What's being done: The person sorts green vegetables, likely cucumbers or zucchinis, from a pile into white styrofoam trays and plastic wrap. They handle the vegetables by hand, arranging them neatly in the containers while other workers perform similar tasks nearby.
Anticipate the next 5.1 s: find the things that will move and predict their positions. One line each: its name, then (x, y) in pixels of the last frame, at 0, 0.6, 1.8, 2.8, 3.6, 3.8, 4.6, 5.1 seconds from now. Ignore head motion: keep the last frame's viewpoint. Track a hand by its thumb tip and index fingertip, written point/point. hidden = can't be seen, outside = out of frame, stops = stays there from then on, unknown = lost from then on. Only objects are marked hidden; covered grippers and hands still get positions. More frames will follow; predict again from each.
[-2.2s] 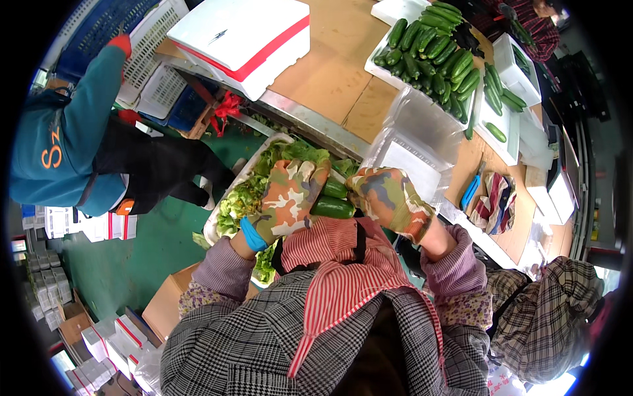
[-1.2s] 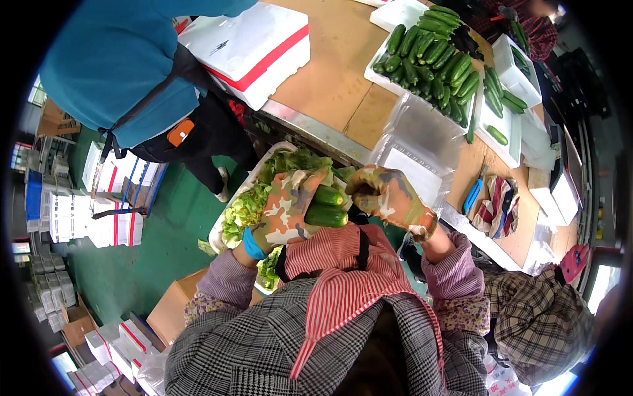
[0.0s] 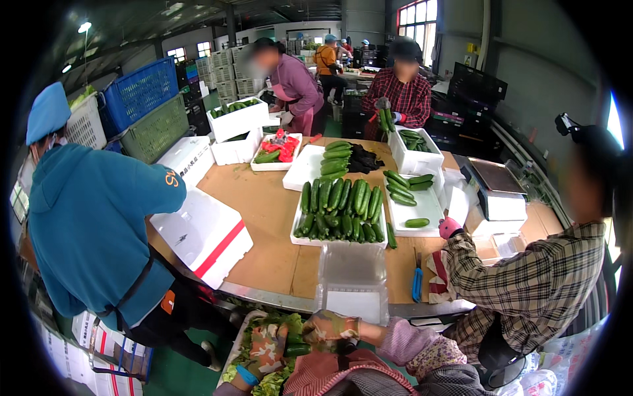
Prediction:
pair of green cucumbers: (296, 345) (293, 341) (288, 329) (292, 330) (295, 322) (296, 322) (305, 328) (293, 325)
left hand: (283, 338)/(284, 327) (285, 358)/(282, 321) (283, 340)/(272, 305) (287, 335)/(279, 307) (308, 338)/(287, 310) (310, 337)/(288, 309) (313, 344)/(311, 322) (297, 333)/(294, 311)
right hand: (308, 343)/(308, 337) (308, 336)/(301, 333) (311, 331)/(303, 325) (316, 334)/(309, 327) (306, 329)/(305, 314) (313, 312)/(314, 297) (315, 330)/(311, 313) (321, 323)/(317, 317)

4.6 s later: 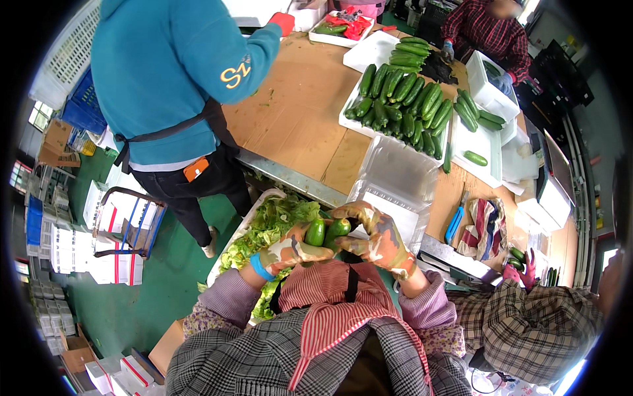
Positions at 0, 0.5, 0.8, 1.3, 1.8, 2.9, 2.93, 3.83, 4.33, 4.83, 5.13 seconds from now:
pair of green cucumbers: (325, 232) (313, 224) (321, 225) (324, 222) (302, 218) (307, 232) (307, 231) (298, 225) (307, 226) (310, 233) (310, 235)
left hand: (330, 255)/(334, 226) (315, 236)/(319, 207) (318, 230)/(323, 209) (319, 229)/(323, 207) (301, 227)/(305, 201) (304, 232)/(310, 207) (305, 232)/(310, 207) (294, 227)/(297, 201) (310, 236)/(308, 205) (319, 249)/(319, 218) (314, 247)/(316, 216)
right hand: (339, 241)/(341, 217) (349, 234)/(345, 224) (357, 232)/(354, 219) (371, 229)/(363, 218) (345, 230)/(345, 222) (339, 240)/(334, 236) (340, 240)/(334, 234) (331, 238)/(337, 232) (323, 241)/(328, 209) (345, 237)/(339, 221) (338, 235)/(338, 224)

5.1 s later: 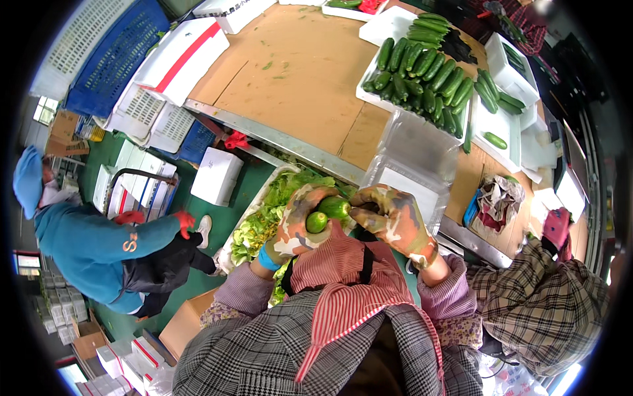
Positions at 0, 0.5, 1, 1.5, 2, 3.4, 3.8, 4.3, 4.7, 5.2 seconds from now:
pair of green cucumbers: (326, 213) (330, 220) (336, 218) (334, 210) (334, 214) (341, 216) (344, 217) (343, 228) (341, 226) (333, 219)
left hand: (330, 225)/(334, 193) (335, 227)/(337, 192) (337, 230)/(340, 192) (334, 215)/(341, 184) (336, 222)/(343, 188) (344, 229)/(352, 197) (343, 220)/(354, 192) (343, 236)/(352, 203) (341, 226)/(352, 201) (331, 225)/(343, 195)
right hand: (358, 214)/(357, 202) (363, 224)/(360, 213) (365, 223)/(359, 216) (366, 216)/(357, 205) (363, 217)/(359, 216) (380, 226)/(374, 211) (374, 227)/(370, 210) (373, 238)/(367, 225) (371, 234)/(366, 225) (371, 231)/(364, 214)

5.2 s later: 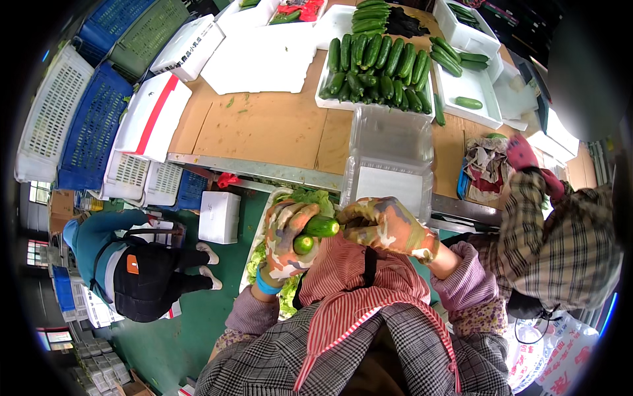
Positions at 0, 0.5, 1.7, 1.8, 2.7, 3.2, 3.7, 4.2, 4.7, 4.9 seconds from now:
pair of green cucumbers: (314, 233) (322, 238) (318, 243) (318, 243) (329, 256) (365, 276) (334, 229) (335, 206) (386, 180) (386, 179)
left hand: (315, 238)/(315, 208) (320, 239)/(324, 213) (324, 259)/(335, 230) (323, 258)/(335, 230) (328, 269)/(334, 243) (350, 285)/(366, 259) (337, 237)/(357, 212) (328, 210)/(342, 196) (404, 236)/(399, 207) (402, 233)/(398, 209)
right hand: (352, 234)/(343, 219) (355, 238)/(345, 225) (356, 239)/(352, 226) (357, 245)/(350, 231) (353, 250)/(343, 241) (309, 235)/(299, 220) (341, 192)/(345, 190) (335, 246)/(351, 190) (399, 200)/(396, 162) (398, 203)/(396, 170)

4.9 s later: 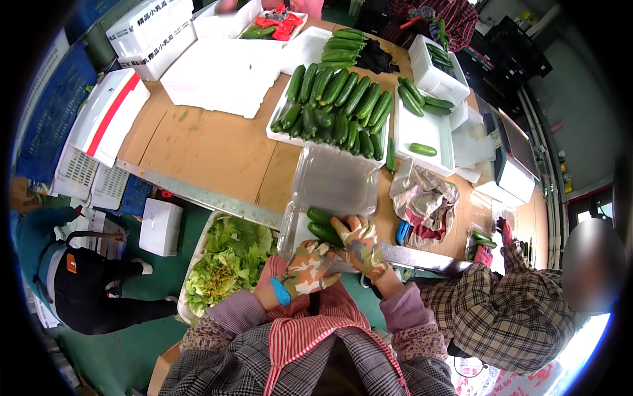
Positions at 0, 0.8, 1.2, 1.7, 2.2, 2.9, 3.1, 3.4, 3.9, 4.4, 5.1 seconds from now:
green cucumber: hidden (347, 123) (342, 156) (239, 262) (248, 289) (255, 294) (252, 296) (251, 291) (211, 286) (297, 261) (328, 254)
left hand: (337, 276)/(334, 253) (324, 257)/(326, 244) (287, 221)/(293, 201) (257, 267)/(244, 250) (262, 297)/(251, 281) (256, 304)/(254, 279) (259, 301)/(253, 282) (258, 300)/(251, 280) (212, 289)/(222, 267) (268, 255)/(273, 238) (320, 242)/(312, 224)
right hand: (335, 247)/(336, 216) (351, 135)/(356, 116) (375, 167)/(357, 154) (256, 265)/(246, 247) (260, 287)/(249, 273) (267, 300)/(264, 295) (267, 300)/(264, 293) (260, 291)/(254, 270) (240, 322)/(224, 282) (306, 279)/(309, 250) (358, 255)/(359, 239)

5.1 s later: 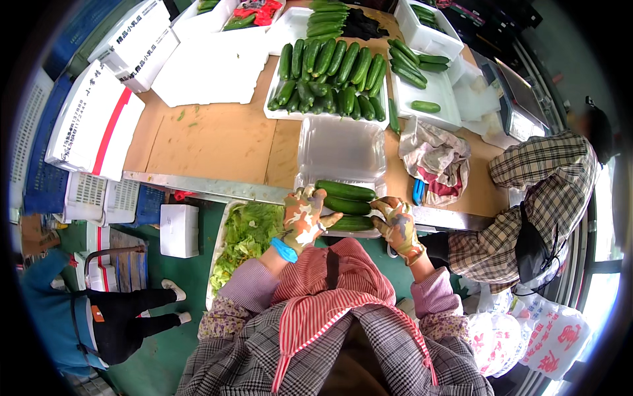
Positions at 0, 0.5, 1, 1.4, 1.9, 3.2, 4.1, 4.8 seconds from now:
green cucumber: hidden hidden (318, 93) (336, 82) (262, 228) (345, 212) (351, 192) (320, 191)
left hand: (335, 212)/(323, 195) (236, 198)/(221, 176) (264, 222)/(253, 208) (253, 232)/(238, 217) (281, 231)/(272, 216) (322, 211)/(321, 194) (335, 214)/(328, 197) (289, 205)/(287, 193)
right hand: (375, 220)/(374, 203) (385, 196)/(383, 186) (322, 112)/(321, 83) (372, 89)/(358, 87) (319, 242)/(315, 237) (371, 229)/(372, 201) (372, 210)/(375, 190) (374, 215)/(376, 194)

